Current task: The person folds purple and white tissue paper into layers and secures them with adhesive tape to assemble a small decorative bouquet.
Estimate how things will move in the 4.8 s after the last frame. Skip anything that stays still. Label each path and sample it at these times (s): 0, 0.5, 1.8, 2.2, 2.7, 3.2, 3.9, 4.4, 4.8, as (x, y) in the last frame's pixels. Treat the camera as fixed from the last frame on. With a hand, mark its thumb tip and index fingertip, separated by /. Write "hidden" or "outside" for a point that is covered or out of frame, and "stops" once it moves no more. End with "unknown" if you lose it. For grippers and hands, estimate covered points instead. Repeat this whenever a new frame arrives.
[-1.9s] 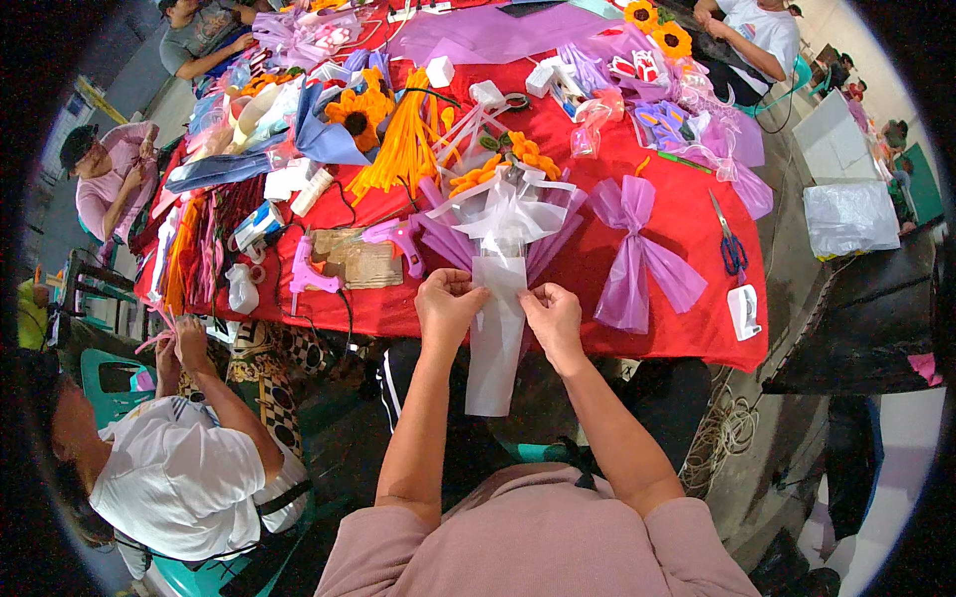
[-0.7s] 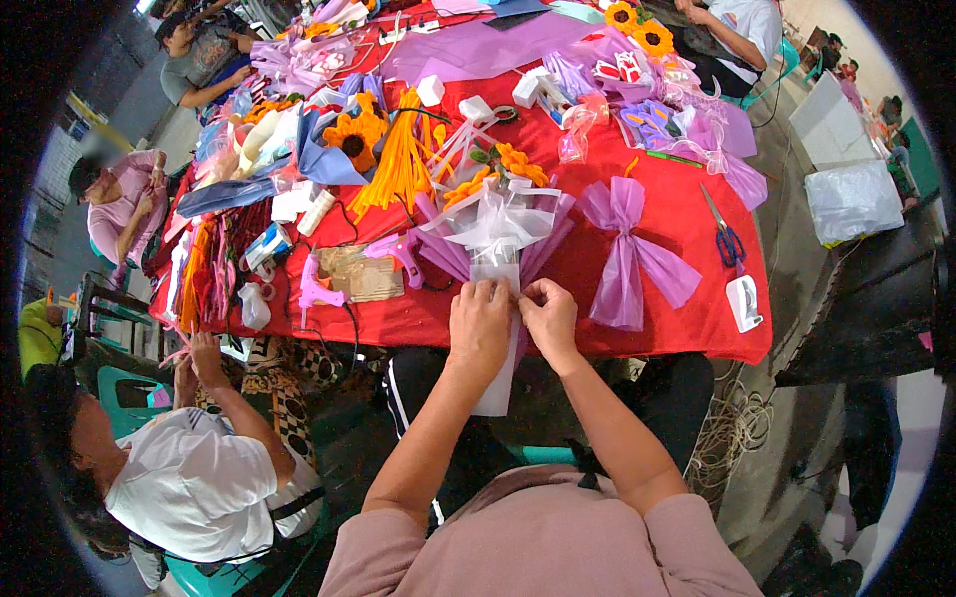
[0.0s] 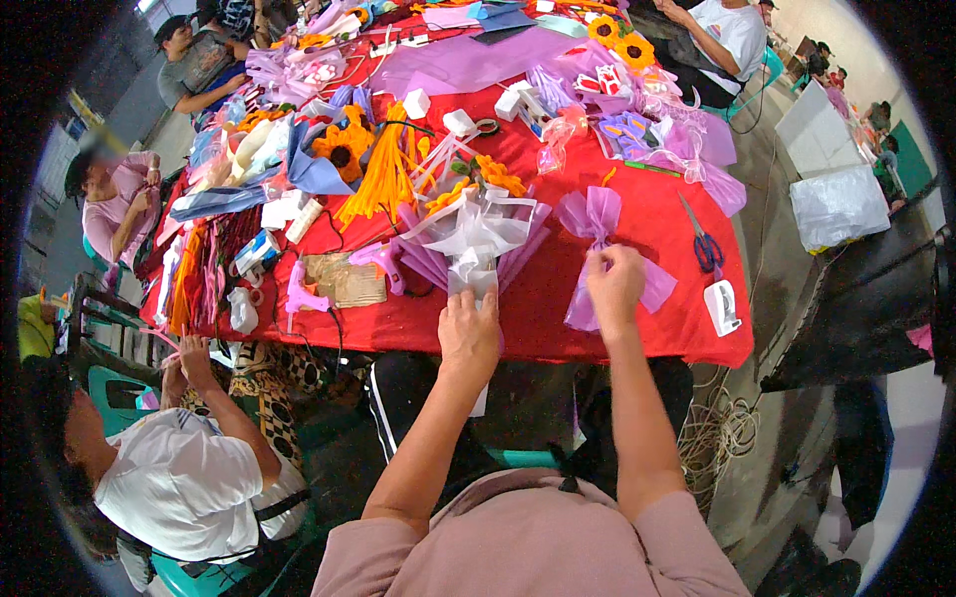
white translucent wrapping sheet: (472, 284) (475, 285) (482, 396) (482, 397) (482, 395) (478, 396) (491, 317) (483, 317) (487, 336)
pleated purple tissue piece: (596, 254) (612, 279) (475, 299) (475, 300) (468, 302) (464, 296) (623, 248) (613, 256) (613, 256)
pleated purple tissue piece: (635, 269) (647, 297) (538, 283) (538, 282) (527, 279) (530, 284) (650, 283) (640, 265) (640, 265)
left hand: (489, 311)/(486, 293) (495, 321)/(485, 301) (496, 341)/(483, 310) (496, 343)/(482, 312) (498, 343)/(490, 307) (499, 344)/(490, 311) (496, 341)/(488, 299) (485, 334)/(477, 290) (477, 339)/(460, 317)
right hand: (586, 254)/(596, 260) (609, 269)/(617, 269) (465, 290)/(474, 286) (462, 291)/(471, 286) (461, 297)/(466, 291) (469, 308)/(465, 295) (614, 246)/(621, 237) (499, 303)/(506, 304) (514, 334)/(519, 333)

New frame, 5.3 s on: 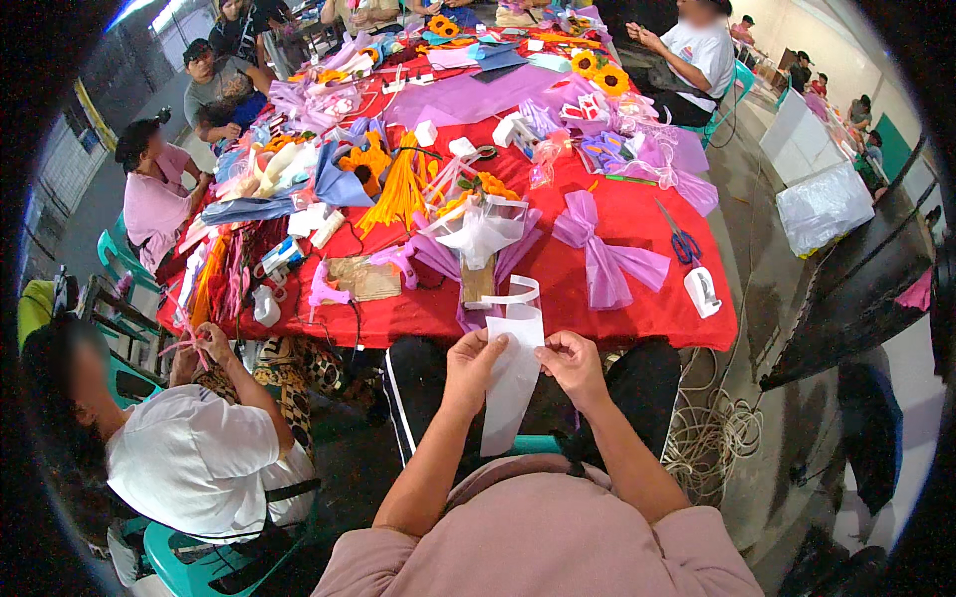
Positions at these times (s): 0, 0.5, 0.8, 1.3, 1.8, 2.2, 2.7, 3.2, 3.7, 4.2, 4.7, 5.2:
white translucent wrapping sheet: (514, 358) (500, 366) (493, 369) (494, 363) (485, 328) (474, 309) (475, 310) (479, 310) (475, 309) (515, 353) (528, 346) (526, 319)
left hand: (504, 341)/(505, 338) (490, 341)/(484, 333) (485, 338)/(480, 334) (482, 333)/(479, 330) (475, 300)/(475, 295) (464, 280)/(461, 272) (464, 281)/(458, 270) (466, 281)/(461, 274) (468, 285)/(467, 281) (516, 337)/(523, 325) (530, 333)/(526, 315) (525, 325)/(539, 319)
right hand: (537, 350)/(539, 352) (520, 348)/(521, 349) (515, 340)/(514, 343) (515, 333)/(514, 337) (504, 301)/(508, 304) (489, 281)/(497, 280) (492, 278)/(501, 278) (498, 281)/(498, 283) (501, 284)/(501, 286) (536, 328)/(537, 320) (548, 328)/(561, 307) (549, 325)/(539, 329)

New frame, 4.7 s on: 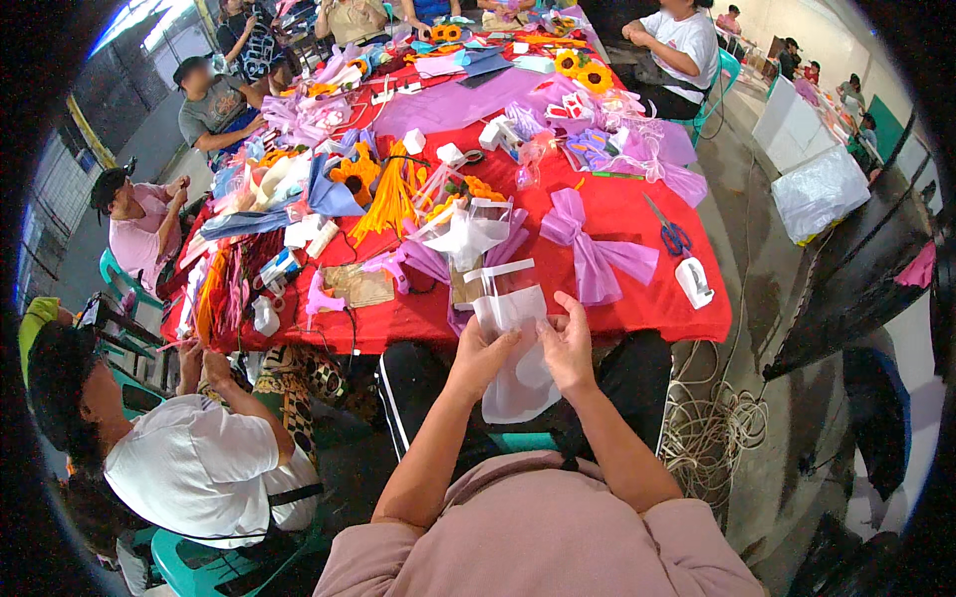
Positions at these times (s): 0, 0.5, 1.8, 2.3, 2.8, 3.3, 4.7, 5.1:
white translucent wrapping sheet: (517, 343) (513, 317) (523, 349) (506, 348) (477, 309) (471, 302) (475, 298) (478, 297)
left hand: (516, 330)/(513, 313) (512, 322)/(526, 316) (516, 323)/(534, 337) (501, 331)/(512, 350) (475, 274)/(492, 282) (467, 282)/(463, 283) (463, 281)/(458, 279) (465, 274)/(460, 277)
right hand: (536, 325)/(549, 304) (536, 322)/(527, 326) (534, 340)/(542, 332) (520, 323)/(525, 329) (473, 295)/(479, 295) (477, 288)/(481, 290) (479, 278)/(483, 276) (481, 277)/(486, 277)

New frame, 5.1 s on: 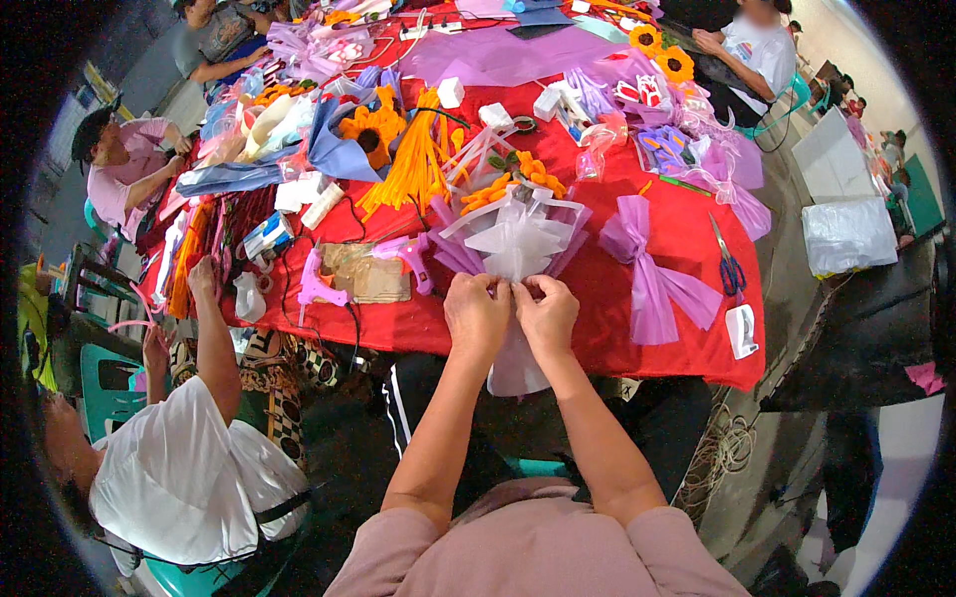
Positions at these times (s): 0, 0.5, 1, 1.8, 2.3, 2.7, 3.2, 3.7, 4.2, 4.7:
white translucent wrapping sheet: (514, 310) (514, 307) (510, 309) (513, 310) (522, 304) (517, 309) (509, 381) (513, 333) (506, 334) (505, 339)
left hand: (503, 282)/(494, 282) (505, 277)/(492, 275) (508, 276)/(491, 276) (509, 275)/(493, 272) (513, 277)/(497, 277) (512, 290)/(483, 280) (498, 378)/(486, 353) (480, 308)/(477, 307) (477, 304)/(469, 300) (467, 300)/(464, 301)
right hand: (520, 286)/(526, 286) (520, 282)/(527, 285) (515, 287)/(522, 288) (521, 289)/(529, 283) (534, 274)/(537, 277) (536, 281)/(544, 283) (550, 365)/(551, 364) (551, 306)/(552, 306) (543, 298)/(552, 292) (545, 312)/(552, 303)

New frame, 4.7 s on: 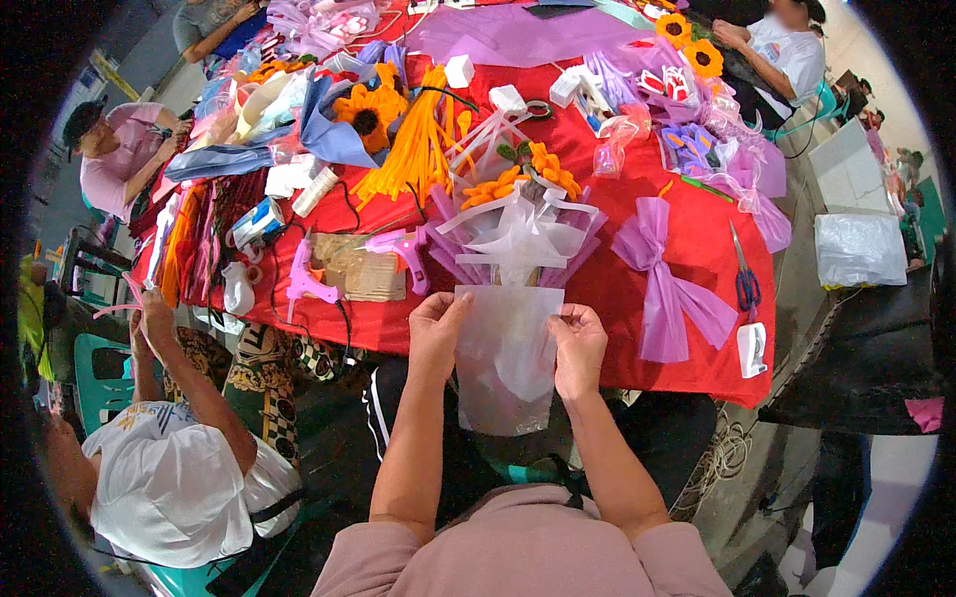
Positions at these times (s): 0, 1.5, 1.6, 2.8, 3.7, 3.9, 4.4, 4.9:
white translucent wrapping sheet: (506, 346) (513, 324) (513, 321) (503, 351) (492, 336) stops
left hand: (467, 302)/(465, 303) (465, 283)/(459, 284) (465, 281)/(460, 282) (473, 281)/(461, 270) (474, 267)/(461, 253) (474, 268)/(455, 248) (472, 289)/(446, 264) (494, 297)/(451, 272)
right hand: (550, 319)/(559, 309) (559, 283)/(561, 280) (560, 281)/(562, 279) (550, 322)/(553, 323) (513, 314)/(516, 292) (509, 315)/(512, 288) stops

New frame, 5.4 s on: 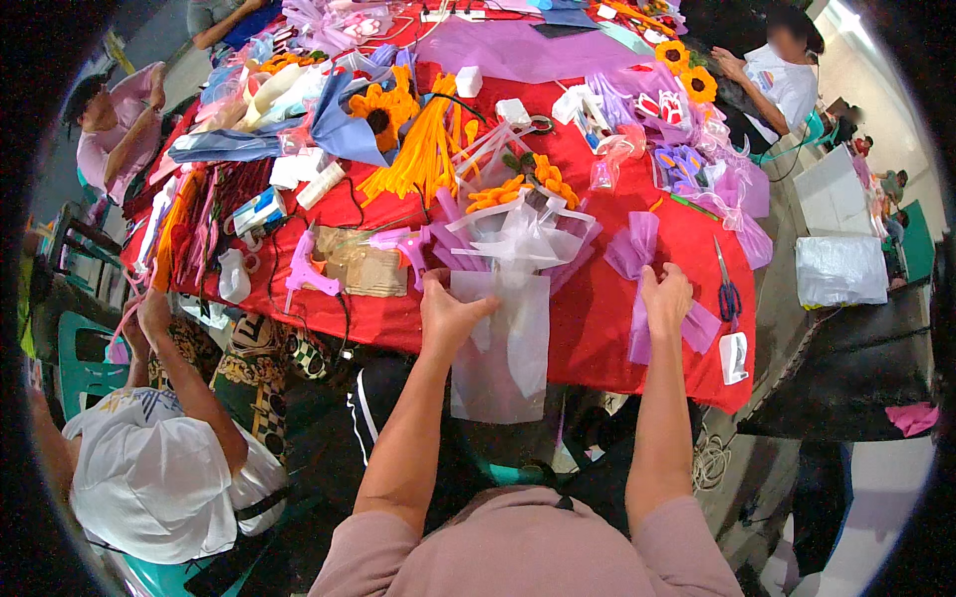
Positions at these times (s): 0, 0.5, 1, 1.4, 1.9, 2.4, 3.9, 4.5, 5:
white translucent wrapping sheet: (499, 337) (500, 338) (484, 352) (485, 352) (486, 350) (503, 336) (510, 331) (550, 385) (568, 457)
pleated purple tissue piece: (644, 284) (631, 286) (499, 303) (500, 303) (502, 302) (646, 310) stops
left hand: (494, 301)/(442, 273) (496, 304)/(442, 274) (490, 299)/(456, 275) (493, 299)/(458, 273) (494, 295)/(455, 272) (501, 300)/(452, 271) (502, 311)/(476, 297) (531, 391)/(486, 355) (566, 446)/(563, 434)
right hand: (649, 268)/(667, 265) (625, 292)/(633, 285) (494, 296)/(499, 287) (494, 294)/(499, 286) (493, 296)/(499, 286) (643, 298)/(652, 300) (544, 297)/(546, 302) (620, 376)/(608, 381) (631, 421)/(613, 434)

